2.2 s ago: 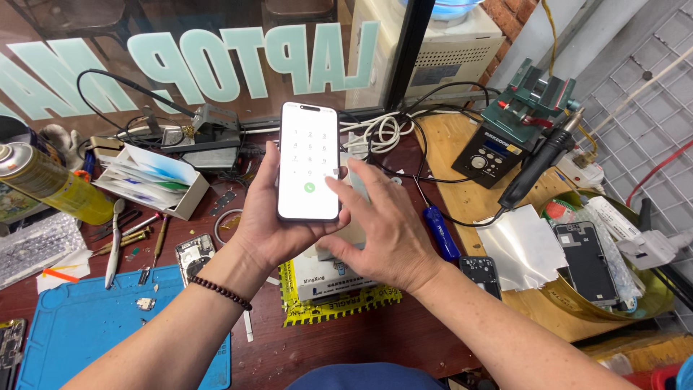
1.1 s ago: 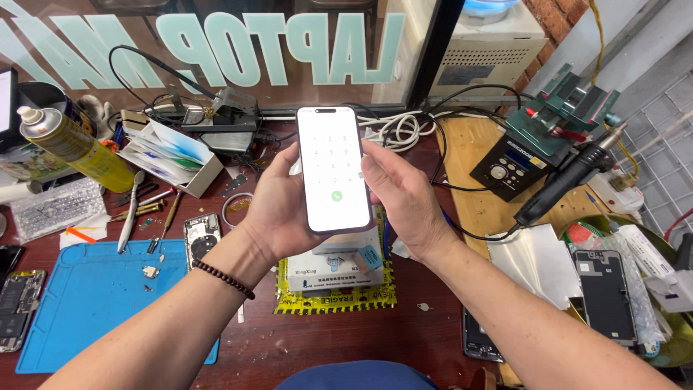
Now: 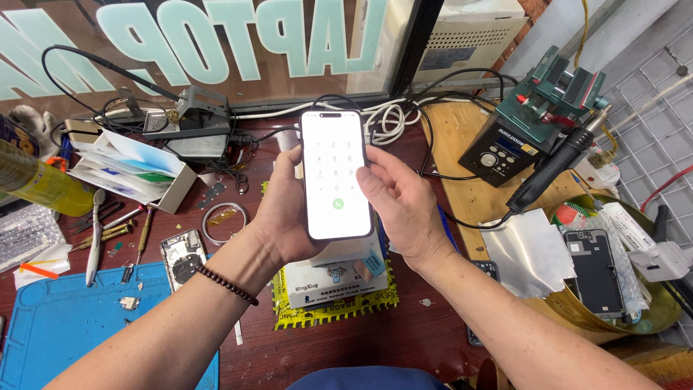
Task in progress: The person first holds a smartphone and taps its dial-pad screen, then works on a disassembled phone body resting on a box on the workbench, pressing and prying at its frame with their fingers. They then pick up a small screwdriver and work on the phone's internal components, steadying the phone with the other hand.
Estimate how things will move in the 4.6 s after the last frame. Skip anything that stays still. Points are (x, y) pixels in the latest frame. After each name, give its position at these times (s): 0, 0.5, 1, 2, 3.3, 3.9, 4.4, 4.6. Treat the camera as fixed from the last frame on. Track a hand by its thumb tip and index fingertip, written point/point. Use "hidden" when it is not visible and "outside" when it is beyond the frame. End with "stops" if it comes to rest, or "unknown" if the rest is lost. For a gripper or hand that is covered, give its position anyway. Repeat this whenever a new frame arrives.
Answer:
smartphone body with battery: (337, 175) (340, 180) (341, 184) (328, 205) (335, 211) (337, 210) (331, 216) (328, 218)
smartphone display panel: (337, 174) (340, 179) (341, 183) (328, 204) (335, 208) (337, 207) (326, 179) (320, 176)
left hand: (301, 142)/(362, 157) (304, 148)/(365, 160) (304, 150)/(367, 169) (312, 130)/(321, 189) (327, 256)/(308, 192) (324, 251)/(310, 188) (303, 190)/(301, 188) (302, 198)/(303, 187)
right hand: (360, 172)/(355, 151) (365, 178)/(360, 156) (339, 171)/(353, 125) (388, 162)/(375, 176) (383, 191)/(381, 166) (383, 193)/(384, 166) (389, 171)/(384, 159) (370, 183)/(364, 177)

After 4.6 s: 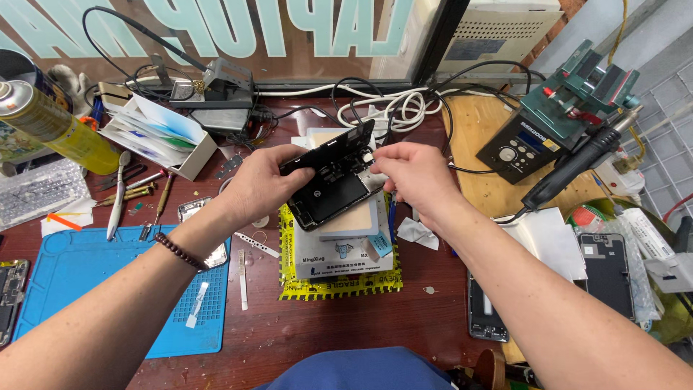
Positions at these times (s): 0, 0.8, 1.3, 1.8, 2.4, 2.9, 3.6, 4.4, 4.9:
left hand: (311, 173)/(312, 163) (309, 171)/(315, 162) (315, 171)/(320, 165) (314, 172)/(321, 163) (306, 174)/(319, 159) (306, 174)/(318, 164) (306, 174)/(320, 157) (313, 169)/(324, 149) (314, 168)/(326, 149)
right hand: (380, 165)/(374, 158) (355, 170)/(353, 170) (359, 173)/(363, 171) (354, 173)/(350, 178) (357, 176)/(351, 167) (346, 180)/(335, 168) (352, 161)/(346, 157) (355, 172)/(360, 172) (353, 173)/(352, 174)

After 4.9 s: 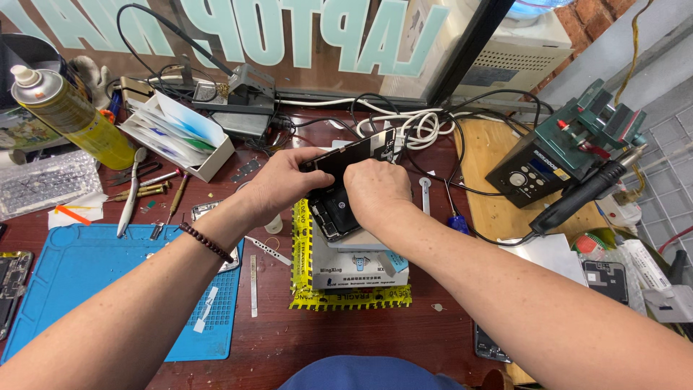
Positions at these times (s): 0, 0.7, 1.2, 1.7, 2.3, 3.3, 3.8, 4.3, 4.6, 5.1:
smartphone body with battery: (344, 210) (350, 207) (356, 200) (356, 200) (360, 201) (453, 175) (418, 162) (255, 166) (120, 224) (96, 270)
smartphone display panel: (345, 159) (346, 159) (303, 132) (303, 164) (326, 175) (349, 183) (347, 187) (355, 187) stops
left hand: (329, 181)/(341, 163) (325, 176)/(338, 164) (277, 152)/(287, 138) (285, 182)/(290, 175) (300, 188)/(306, 179) (339, 201)/(336, 189) (329, 201)/(324, 201) (221, 156)/(246, 157) (94, 224)/(119, 215) (79, 268)/(85, 260)
right hand: (366, 188)/(363, 190) (370, 182)/(372, 181) (416, 188)/(414, 191) (423, 195)/(412, 204) (372, 218)/(367, 225) (458, 196)/(458, 192) (428, 183)/(425, 176) (286, 185)/(287, 174) (213, 204)/(217, 192) (229, 197)/(232, 194)

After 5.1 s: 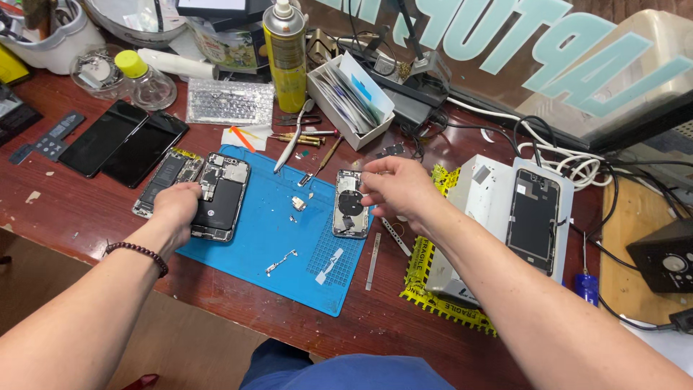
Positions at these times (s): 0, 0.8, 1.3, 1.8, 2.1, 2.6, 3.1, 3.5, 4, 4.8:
smartphone body with battery: (220, 197) (205, 202) stops
smartphone display panel: (534, 220) (534, 220) (534, 220) (534, 220) (534, 220) (534, 220) (534, 220) (534, 220) (534, 220) (504, 241)
small black adhesive film: (348, 223) (348, 223) (348, 223) (348, 223) (349, 224) (350, 227) (501, 209) (618, 228) (606, 226) (566, 208)
left hand: (201, 188)/(206, 182) (249, 187)/(247, 186) (331, 209)/(327, 211) (295, 209)/(291, 208) (305, 215)/(307, 200) (306, 221)/(301, 215) (391, 178)/(387, 177) (510, 200)/(502, 184) (517, 212)/(508, 192) (488, 180)/(486, 175)
right hand: (365, 178)/(364, 175) (411, 172)/(404, 165) (462, 188)/(450, 178) (503, 190)/(489, 181) (518, 195)/(506, 188) (563, 193)/(551, 190) (565, 197)/(555, 191) (550, 218)/(549, 198) (528, 222)/(531, 207) (525, 212)/(527, 209)

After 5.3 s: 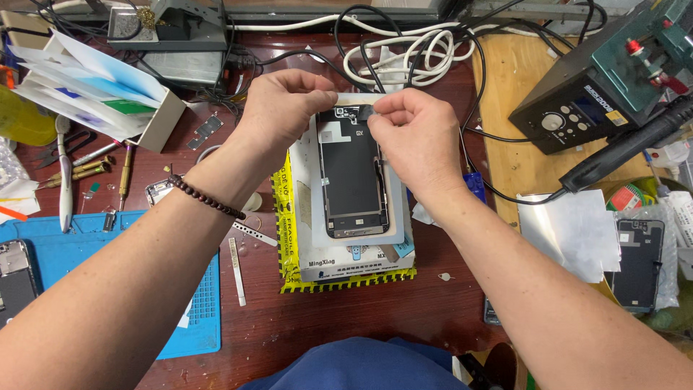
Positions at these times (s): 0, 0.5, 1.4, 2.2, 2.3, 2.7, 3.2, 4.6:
left hand: (332, 97)/(329, 94) (336, 100)/(335, 91) (342, 111)/(333, 84) stops
right hand: (374, 119)/(377, 111) (370, 118)/(374, 110) (370, 121)/(371, 109) (362, 128)/(355, 118) (363, 131)/(354, 119) (363, 135)/(360, 113) (365, 132)/(357, 116) (364, 124)/(362, 111)

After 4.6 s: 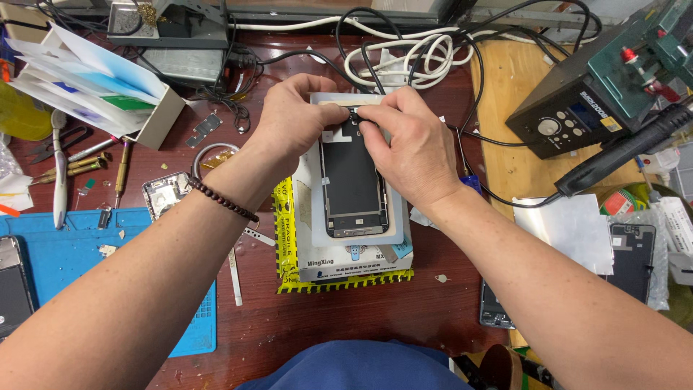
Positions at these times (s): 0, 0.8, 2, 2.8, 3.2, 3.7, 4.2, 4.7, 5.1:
right hand: (364, 127)/(363, 114) (360, 137)/(354, 120) (361, 135)/(354, 113) (366, 128)/(366, 109) (370, 133)/(366, 112) (371, 134)/(369, 120) (385, 130)/(371, 112) (396, 124)/(367, 119) (384, 124)/(365, 118)

